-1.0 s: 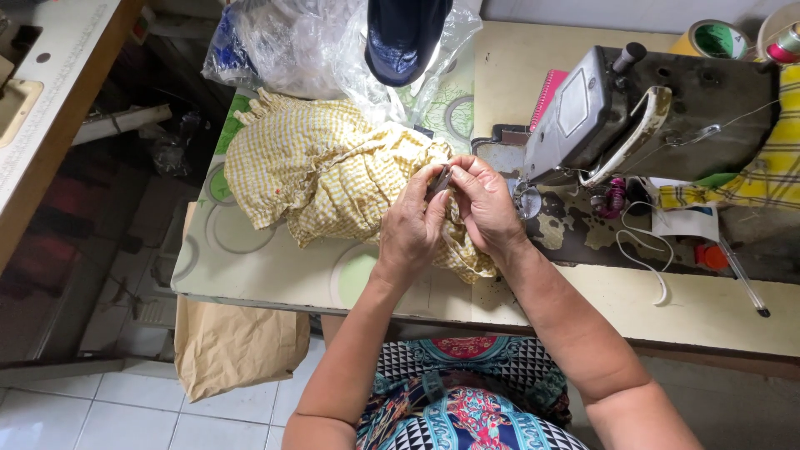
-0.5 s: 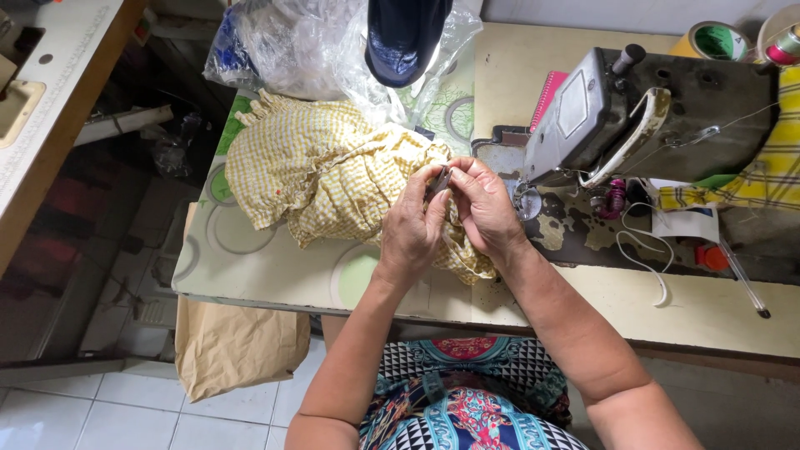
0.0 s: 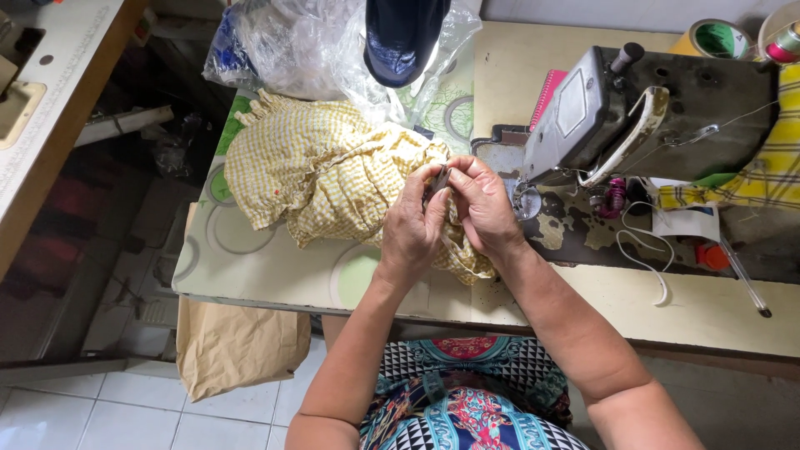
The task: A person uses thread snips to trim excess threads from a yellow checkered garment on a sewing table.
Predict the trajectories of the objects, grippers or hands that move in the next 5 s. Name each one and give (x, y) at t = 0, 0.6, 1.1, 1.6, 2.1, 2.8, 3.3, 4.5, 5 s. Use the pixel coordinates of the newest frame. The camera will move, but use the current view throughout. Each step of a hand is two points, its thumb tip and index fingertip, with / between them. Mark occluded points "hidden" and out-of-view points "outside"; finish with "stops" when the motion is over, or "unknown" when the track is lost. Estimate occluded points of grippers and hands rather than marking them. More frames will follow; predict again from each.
metal thread snips: (438, 183) (437, 181) (419, 186) (424, 183) (429, 182) (433, 201) (433, 192) stops
left hand: (445, 189)/(439, 164) (441, 187)/(440, 168) (437, 180)/(433, 175) (424, 186)/(429, 174) (431, 188)/(434, 169) (445, 211)/(442, 182) (439, 202)/(433, 173) (444, 203)/(436, 177) (435, 199)/(437, 181)

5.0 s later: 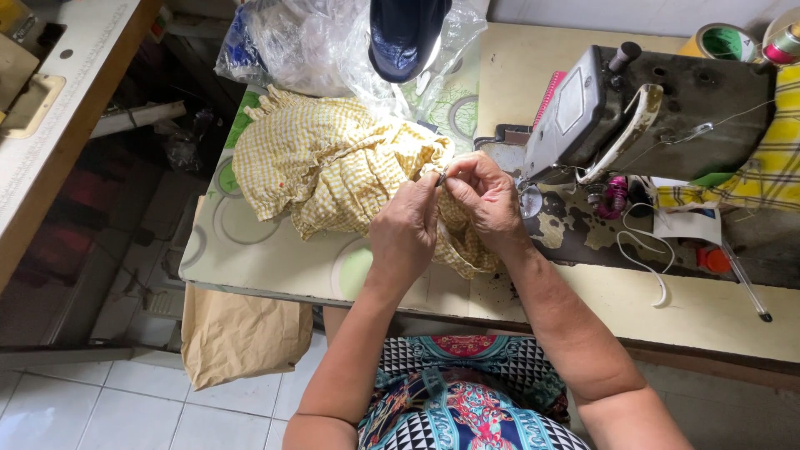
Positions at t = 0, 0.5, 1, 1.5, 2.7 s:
metal thread snips: (438, 184) (421, 184) (424, 173) hidden (441, 181)
left hand: (436, 193)/(439, 174) (434, 175)/(437, 170) (433, 170)/(433, 166) (449, 210)/(452, 185) (431, 191)/(444, 181)

